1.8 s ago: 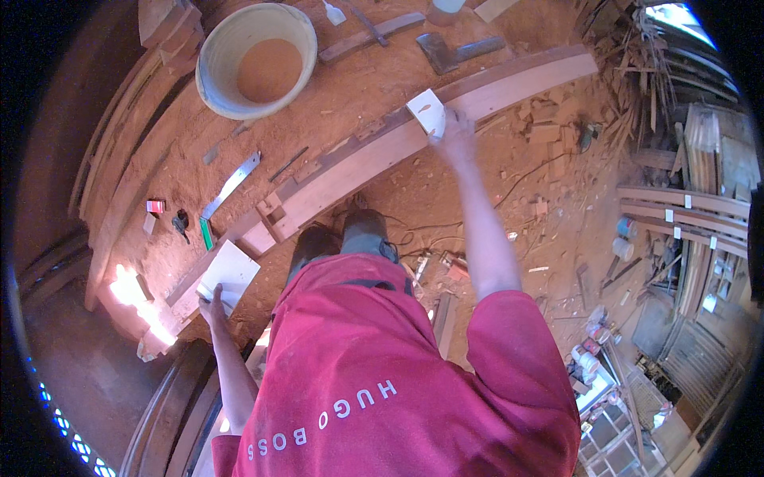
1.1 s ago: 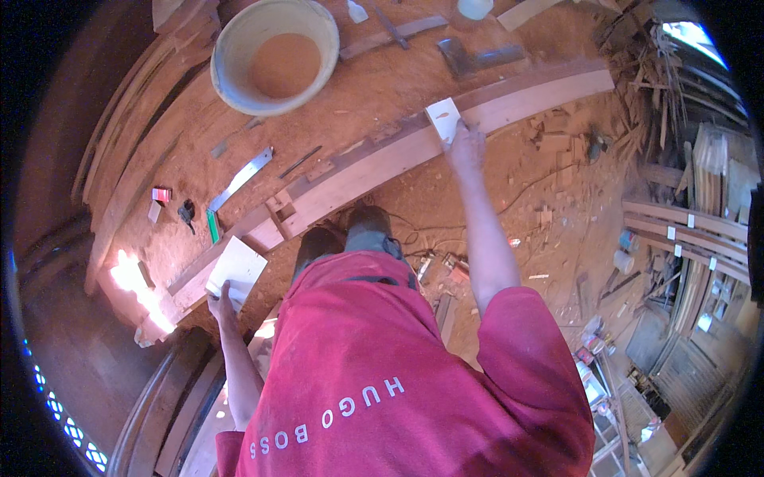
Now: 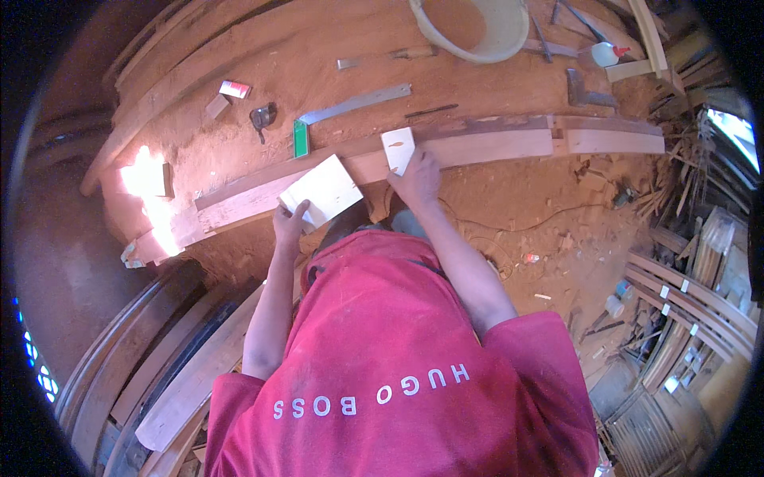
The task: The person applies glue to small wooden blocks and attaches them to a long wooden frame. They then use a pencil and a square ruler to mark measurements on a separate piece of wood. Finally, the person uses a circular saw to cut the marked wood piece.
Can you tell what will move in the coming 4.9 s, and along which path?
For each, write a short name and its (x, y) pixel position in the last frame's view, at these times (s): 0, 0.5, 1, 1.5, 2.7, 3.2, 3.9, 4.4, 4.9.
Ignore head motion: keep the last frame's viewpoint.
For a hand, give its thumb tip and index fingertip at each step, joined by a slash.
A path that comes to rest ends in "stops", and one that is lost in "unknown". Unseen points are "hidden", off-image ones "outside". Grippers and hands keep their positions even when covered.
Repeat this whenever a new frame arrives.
small white-faced wooden block: (399, 150) (400, 150) (440, 134) (552, 130) (554, 132) (552, 131) (558, 134) stops
large white-faced wooden block: (322, 191) (323, 188) (317, 189) (317, 193) (319, 198) (320, 200) (337, 178) (356, 172) (374, 164)
left hand: (305, 203)/(298, 202) (304, 199)/(295, 197) (295, 192)/(293, 192) (297, 193)/(294, 198) (300, 201)/(299, 212) (303, 204)/(301, 211) (325, 178)/(297, 180) (356, 188)/(307, 169) (375, 179)/(324, 153)
right hand: (392, 177)/(419, 154) (395, 173)/(419, 155) (436, 160)/(467, 141) (547, 148)/(565, 138) (544, 149)/(561, 138) (544, 150)/(562, 139) (545, 151)/(564, 137) (491, 165)/(501, 147) (475, 183)/(483, 165)

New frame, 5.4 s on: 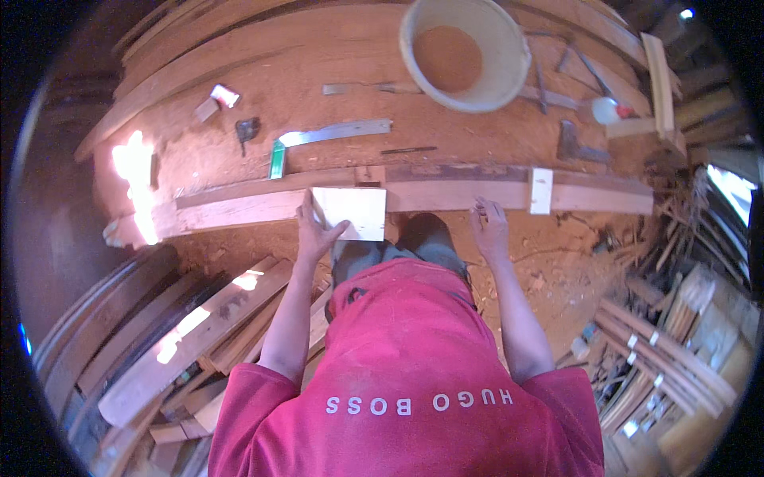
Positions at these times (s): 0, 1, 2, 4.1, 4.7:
black pen: (409, 150) (438, 139) (395, 160) (379, 171) (380, 171)
right hand: (467, 208)/(472, 196) (427, 149)/(434, 148) (377, 169)/(378, 169) (363, 188)/(365, 187) (364, 188)/(365, 186)

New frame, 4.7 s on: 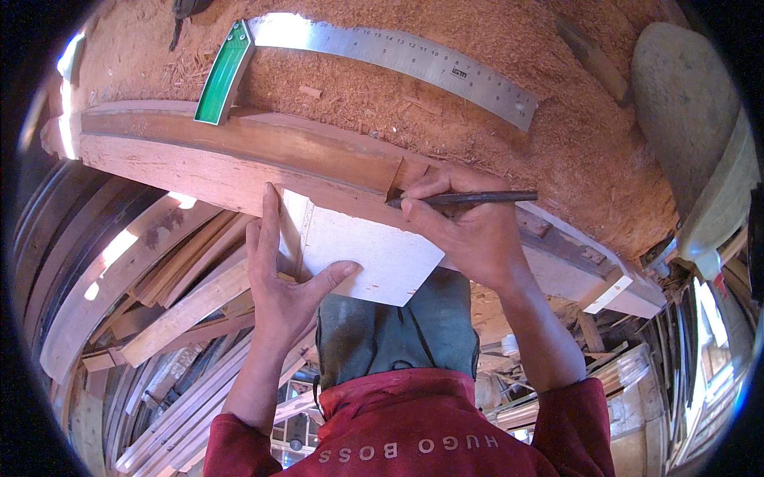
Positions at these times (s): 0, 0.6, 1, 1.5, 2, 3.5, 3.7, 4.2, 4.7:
large white-faced wooden block: (359, 250) (358, 248) (325, 198) (363, 163) (382, 175) (373, 127) (372, 135) (376, 157) (378, 170)
black pen: (464, 198) (538, 282) (471, 342) (442, 342) (351, 326) (332, 317) (331, 317) (342, 286) (364, 279)
left hand: (353, 269)/(266, 186) (346, 257)/(264, 180) (308, 210)/(228, 130) (317, 221)/(283, 111) (345, 205)/(357, 116) (333, 172)/(346, 79) (337, 177)/(348, 87) (349, 198)/(362, 104) (351, 208)/(362, 105)
right hand: (410, 206)/(413, 201) (532, 256)/(537, 238) (471, 321)/(481, 310) (444, 327)/(451, 317) (357, 308)/(365, 300) (336, 302)/(345, 295) (337, 302)/(346, 294) (354, 270)/(368, 255) (368, 252)/(373, 247)

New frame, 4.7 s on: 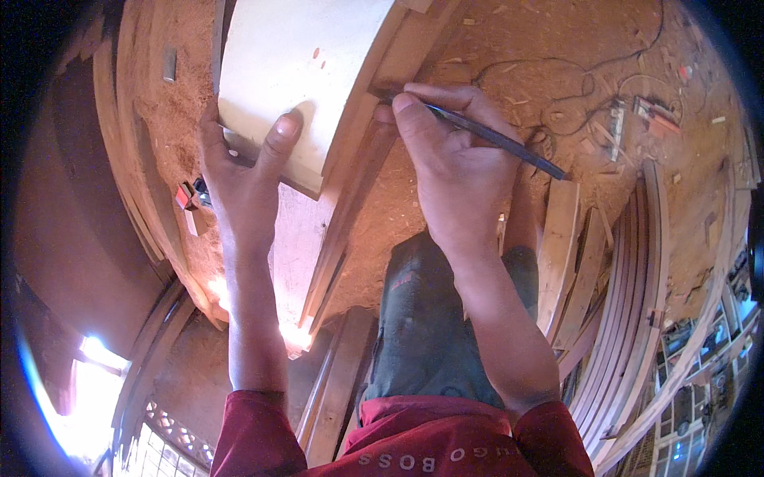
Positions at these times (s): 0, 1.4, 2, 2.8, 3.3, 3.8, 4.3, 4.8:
large white-faced wooden block: (298, 79) (296, 81) (296, 82) (288, 81) (209, 145) (250, 139) stops
black pen: (477, 130) (477, 122) (476, 125) (582, 118) outside (340, 8) hidden outside
metal try square with green handle: (203, 91) (203, 91) (203, 91) (203, 91) (203, 91) (203, 91) (154, 177) (159, 212)
left hand: (297, 113)/(241, 97) (295, 115)/(234, 100) (296, 115)/(235, 98) (324, 173)/(226, 86) (236, 253)/(276, 161) (255, 173)/(226, 187) (218, 250)/(208, 258) (197, 211)/(189, 209)
right hand: (399, 103)/(408, 94) (395, 96)/(400, 100) (396, 99)/(401, 106) (521, 26)/outside (224, 103)/(236, 13) (305, 44)/outside unknown

